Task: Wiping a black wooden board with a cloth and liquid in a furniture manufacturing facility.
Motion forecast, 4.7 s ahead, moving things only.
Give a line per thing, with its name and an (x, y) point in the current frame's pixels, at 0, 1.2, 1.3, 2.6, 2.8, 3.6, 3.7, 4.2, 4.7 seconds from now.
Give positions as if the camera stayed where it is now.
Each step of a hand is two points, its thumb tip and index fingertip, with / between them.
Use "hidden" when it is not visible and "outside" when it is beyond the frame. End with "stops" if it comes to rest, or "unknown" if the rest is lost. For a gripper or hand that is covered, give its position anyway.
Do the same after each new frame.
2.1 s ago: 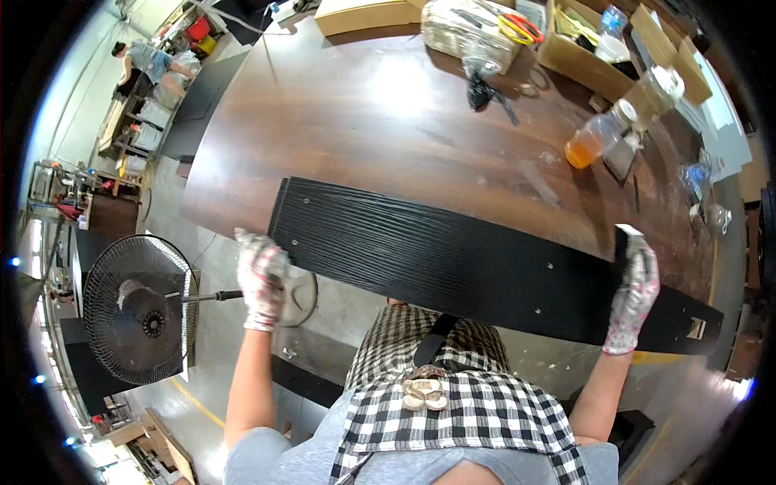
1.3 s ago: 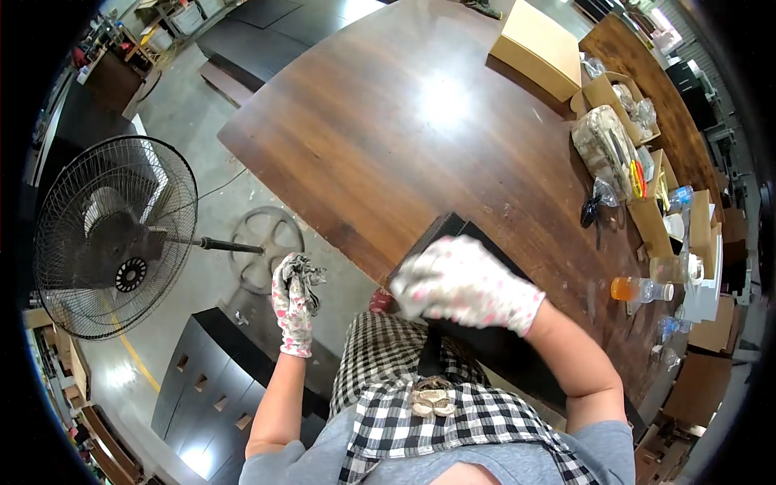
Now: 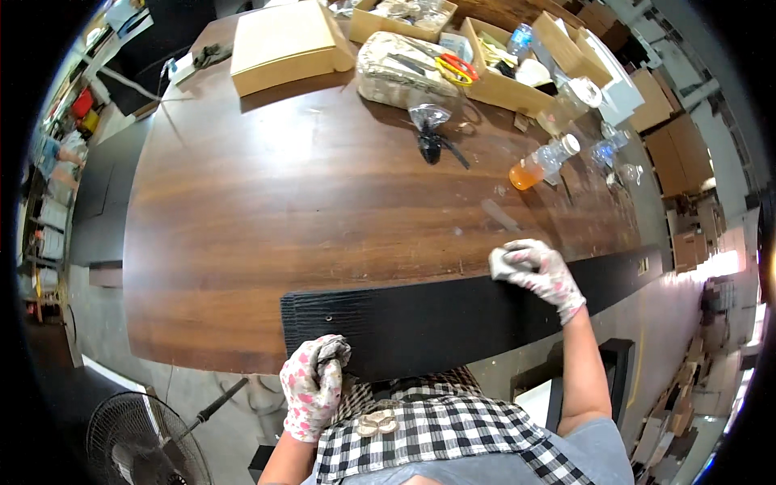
crumpled gray cloth: (332, 352) (555, 289) (557, 288) (612, 271) (613, 271) (609, 254) (630, 251) (540, 258) (566, 256)
small white sanding block: (501, 262) (597, 248) (602, 246) (650, 243) (659, 236) (651, 226) (651, 229) (644, 234) (612, 219)
left hand: (333, 362)/(336, 343) (555, 295)/(552, 285) (557, 294)/(557, 285) (615, 271)/(608, 262) (616, 271)/(608, 262) (610, 249)/(605, 244) (630, 255)/(633, 247) (539, 262)/(542, 250) (564, 262)/(567, 247)
right hand: (495, 283)/(494, 262) (584, 261)/(582, 253) (581, 263)/(580, 255) (632, 249)/(631, 245) (652, 237)/(649, 236) (638, 232)/(639, 225) (643, 235)/(645, 228) (643, 241)/(642, 235) (601, 227)/(602, 215)

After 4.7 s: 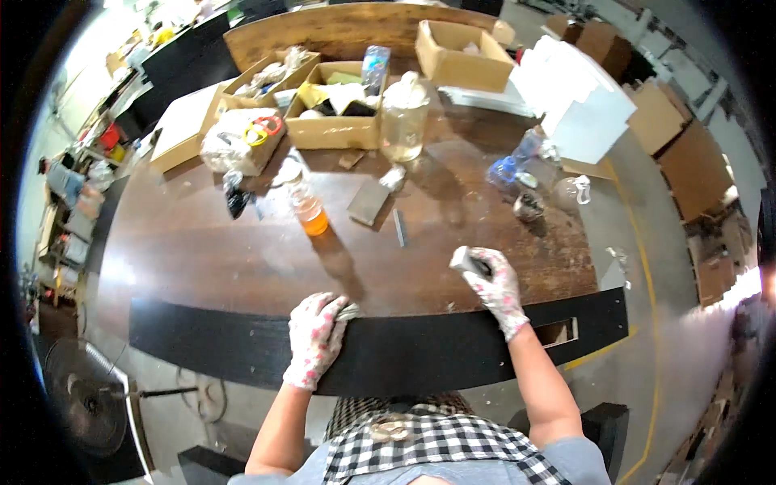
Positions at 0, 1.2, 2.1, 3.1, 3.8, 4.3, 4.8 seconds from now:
long black wooden board with cutout: (376, 354) (327, 345) (310, 349) (284, 336) (350, 352) (377, 344) (415, 329)
crumpled gray cloth: (343, 312) (357, 406) (296, 376) (136, 303) (372, 341) (406, 355) (619, 302)
small white sanding block: (466, 261) (528, 206) stops
left hand: (345, 320)/(343, 301) (336, 386)/(353, 385) (309, 382)/(290, 359) (136, 302)/(141, 298) (404, 369)/(343, 314) (308, 353)/(300, 334) (274, 353)/(271, 341)
right hand: (467, 273)/(473, 256) (410, 337)/(406, 320) (433, 341)/(453, 318) (457, 337)/(480, 318) (407, 380)/(373, 342) (417, 357)/(421, 336) (632, 295)/(627, 285)

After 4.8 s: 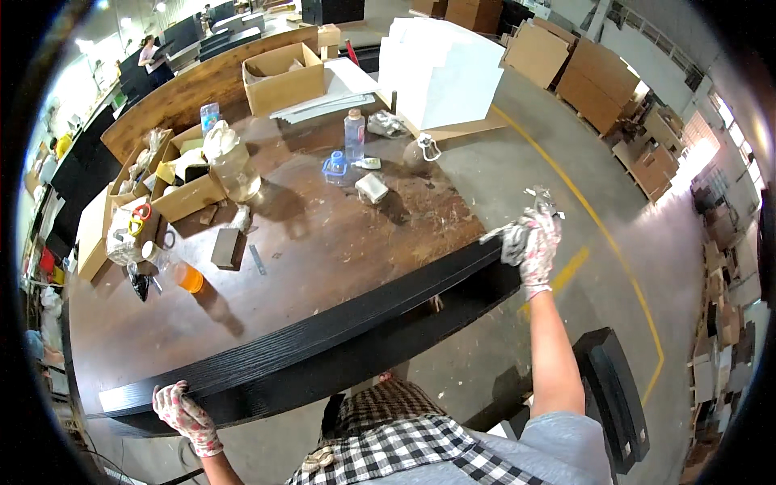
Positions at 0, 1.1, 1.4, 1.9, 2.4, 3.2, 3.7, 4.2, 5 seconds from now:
long black wooden board with cutout: (303, 343) (265, 406) (229, 462) outside hidden outside outside outside outside
crumpled gray cloth: (515, 240) (554, 229) (544, 196) (417, 225) (325, 228) (231, 404) (266, 466) (275, 426) (276, 455)
left hand: (181, 393)/(181, 386) (240, 429)/(238, 426) (255, 454)/(249, 446) outside outside outside outside outside outside
right hand: (527, 227)/(519, 218) (556, 230)/(547, 225) (536, 193)/(525, 196) (407, 203)/(397, 202) (308, 214)/(298, 214) (216, 411)/(221, 411) (260, 466)/(267, 466) (281, 430)/(287, 429) (270, 459)/(284, 456)

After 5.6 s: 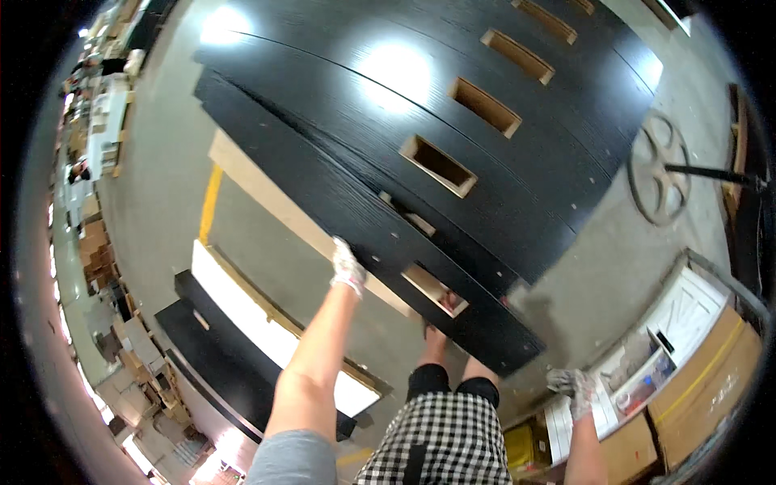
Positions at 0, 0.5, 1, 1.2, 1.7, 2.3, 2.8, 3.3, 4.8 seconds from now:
long black wooden board with cutout: (346, 218) (372, 180) (369, 180) (367, 179) (366, 180) (334, 175) (334, 175) hidden hidden
crumpled gray cloth: (563, 382) (493, 346) (480, 322) (478, 320) (471, 318) (517, 396) (540, 438) outside hidden
left hand: (334, 232)/(353, 231) (325, 207)/(331, 211) (335, 201)/(335, 205) (335, 202)/(338, 206) (345, 202)/(353, 206) (395, 364)/(398, 355) (535, 433)/(544, 417) outside unknown
right hand: (573, 368)/(562, 369) (497, 321)/(500, 323) (493, 296)/(500, 299) (490, 294)/(499, 298) (484, 289)/(497, 287) (538, 388)/(535, 384) (551, 466)/(549, 442) outside unknown

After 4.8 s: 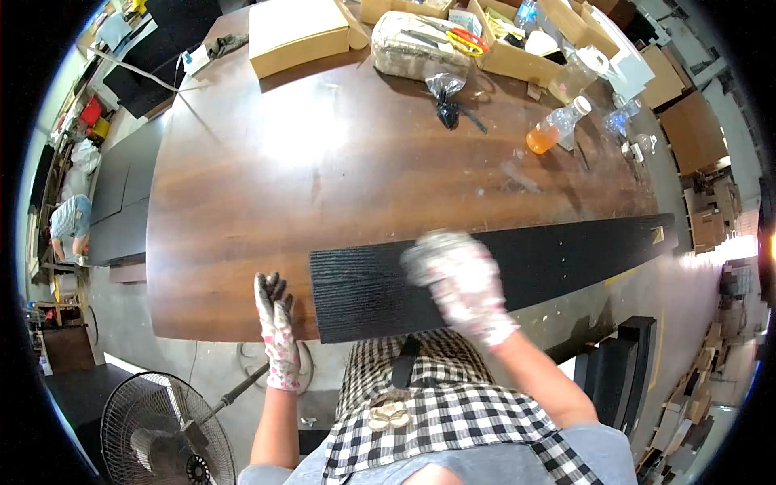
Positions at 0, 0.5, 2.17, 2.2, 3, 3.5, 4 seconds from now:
crumpled gray cloth: (427, 257) (563, 264) (640, 213) (635, 212) (586, 246) (529, 284) (552, 286)
clear bottle of orange liquid: (555, 126) (555, 126) (619, 206) (620, 211) (522, 154) (508, 141) (502, 136)
left hand: (272, 298)/(258, 274) (358, 265)/(352, 222) (580, 213)/(599, 175) (578, 222)/(601, 184) (515, 179)/(488, 131) (509, 172)/(478, 128) (504, 168)/(472, 128)
right hand: (435, 273)/(418, 262) (566, 276)/(558, 265) (647, 232)/(647, 215) (641, 227)/(640, 211) (592, 261)/(585, 245) (536, 306)/(529, 291) (554, 306)/(547, 299)

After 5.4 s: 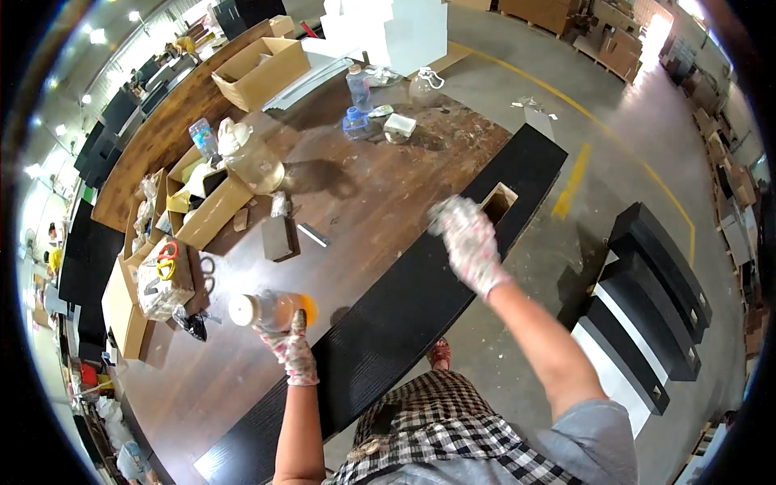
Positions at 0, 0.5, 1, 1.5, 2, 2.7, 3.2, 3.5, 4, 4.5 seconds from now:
crumpled gray cloth: (445, 216) (469, 255) (486, 243) (558, 149) (537, 146) (554, 157) (424, 232) (535, 157) (505, 196) (389, 311)
clear bottle of orange liquid: (275, 312) (291, 311) (296, 307) (343, 275) (339, 285) (346, 283) (351, 270) (356, 266) (354, 262) (339, 256)
left hand: (294, 310)/(253, 306) (311, 312)/(267, 303) (318, 307)/(276, 296) (368, 279)/(322, 265) (359, 284)/(311, 275) (369, 286)/(323, 276) (376, 275)/(330, 263) (377, 272)/(329, 261) (382, 264)/(335, 255) (367, 256)/(318, 250)
right hand: (452, 230)/(442, 218) (468, 271)/(460, 255) (487, 261)/(483, 243) (563, 153)/(558, 147) (522, 156)/(517, 140) (554, 162)/(550, 149) (440, 231)/(423, 222) (522, 163)/(518, 148) (513, 204)/(503, 197) (412, 301)/(398, 302)

